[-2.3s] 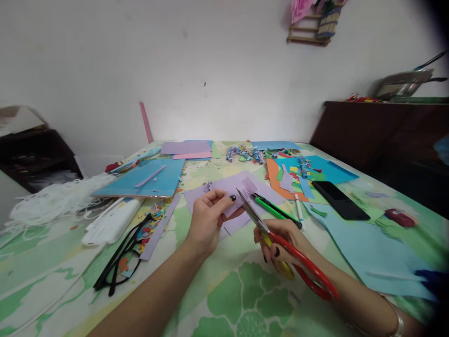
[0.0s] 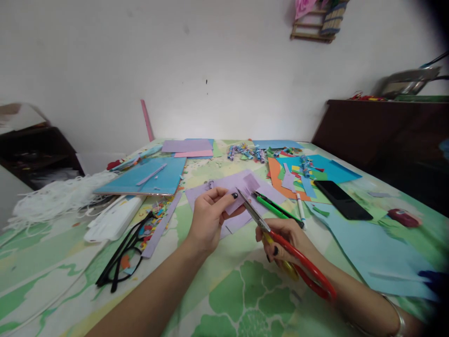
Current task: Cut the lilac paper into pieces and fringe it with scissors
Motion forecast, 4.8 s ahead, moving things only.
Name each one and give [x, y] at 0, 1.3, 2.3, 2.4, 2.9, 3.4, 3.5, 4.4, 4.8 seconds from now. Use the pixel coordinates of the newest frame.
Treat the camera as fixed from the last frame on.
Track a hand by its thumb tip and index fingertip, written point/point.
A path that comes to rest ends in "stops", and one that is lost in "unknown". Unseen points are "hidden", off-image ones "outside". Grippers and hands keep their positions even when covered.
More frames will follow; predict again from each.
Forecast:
right hand: [271, 251]/[263, 245] [259, 250]/[266, 247] [272, 250]/[261, 243] [272, 250]/[261, 243] [271, 250]/[260, 243] [270, 251]/[261, 243] [267, 250]/[260, 244] [267, 252]/[262, 245] [261, 250]/[264, 246]

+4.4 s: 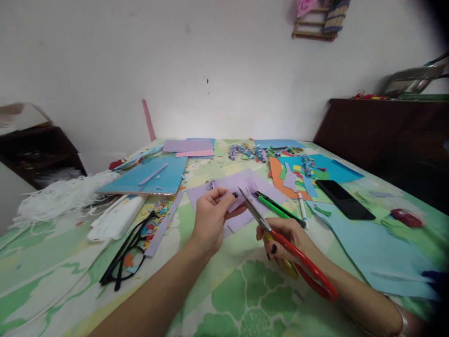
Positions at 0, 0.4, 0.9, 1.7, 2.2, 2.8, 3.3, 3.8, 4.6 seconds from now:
red and yellow scissors: [276, 236] [275, 236] [274, 237] [274, 236] [276, 234] [285, 216] [290, 211] [292, 228] [290, 235]
lilac paper strip: [240, 197] [240, 196] [239, 196] [239, 196] [238, 189] [228, 182] [236, 183] [235, 183] [245, 190]
left hand: [241, 192]/[235, 196] [241, 191]/[234, 197] [240, 192]/[233, 196] [240, 193]/[233, 197] [236, 190]/[230, 193] [231, 183]/[223, 186] [239, 190]/[231, 186] [238, 186]/[232, 188] [253, 193]/[253, 204]
right hand: [269, 252]/[265, 245] [264, 250]/[266, 246] [262, 246]/[265, 246] [259, 248]/[266, 246] [266, 248]/[262, 245] [268, 220]/[270, 218] [276, 212]/[276, 215] [287, 238]/[278, 236] [283, 249]/[271, 239]

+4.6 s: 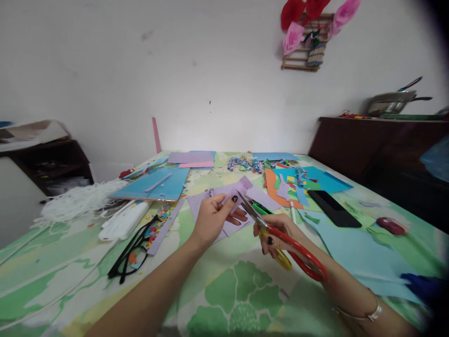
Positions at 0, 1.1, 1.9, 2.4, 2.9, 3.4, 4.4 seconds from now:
right hand: [263, 242]/[258, 238] [265, 245]/[257, 237] [264, 244]/[257, 238] [261, 246]/[257, 240] [257, 244]/[258, 241] stops

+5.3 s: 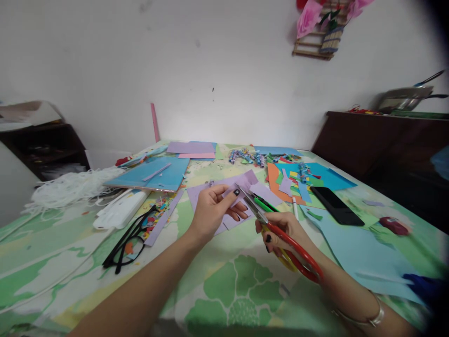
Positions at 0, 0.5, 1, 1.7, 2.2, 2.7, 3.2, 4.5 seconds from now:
right hand: [258, 237]/[261, 237] [259, 239]/[262, 238] [270, 245]/[258, 236] [262, 242]/[259, 236] [259, 240]/[258, 237] [260, 240]/[261, 238] [258, 240]/[261, 239] [263, 241]/[259, 236]

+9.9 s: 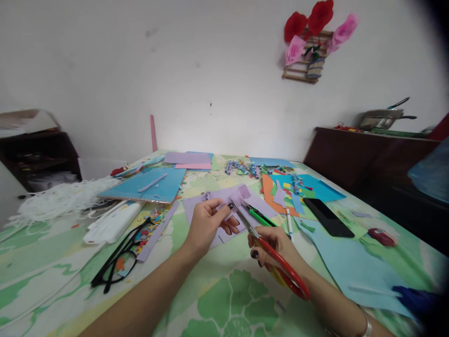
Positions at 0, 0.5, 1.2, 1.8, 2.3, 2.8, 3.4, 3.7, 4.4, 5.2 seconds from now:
right hand: [247, 256]/[255, 253] [248, 256]/[255, 252] [249, 255]/[254, 252] [257, 254]/[252, 249] [253, 256]/[252, 251] [251, 255]/[255, 252] [248, 254]/[257, 253] [247, 256]/[256, 252] [256, 256]/[254, 250] [256, 257]/[252, 249]

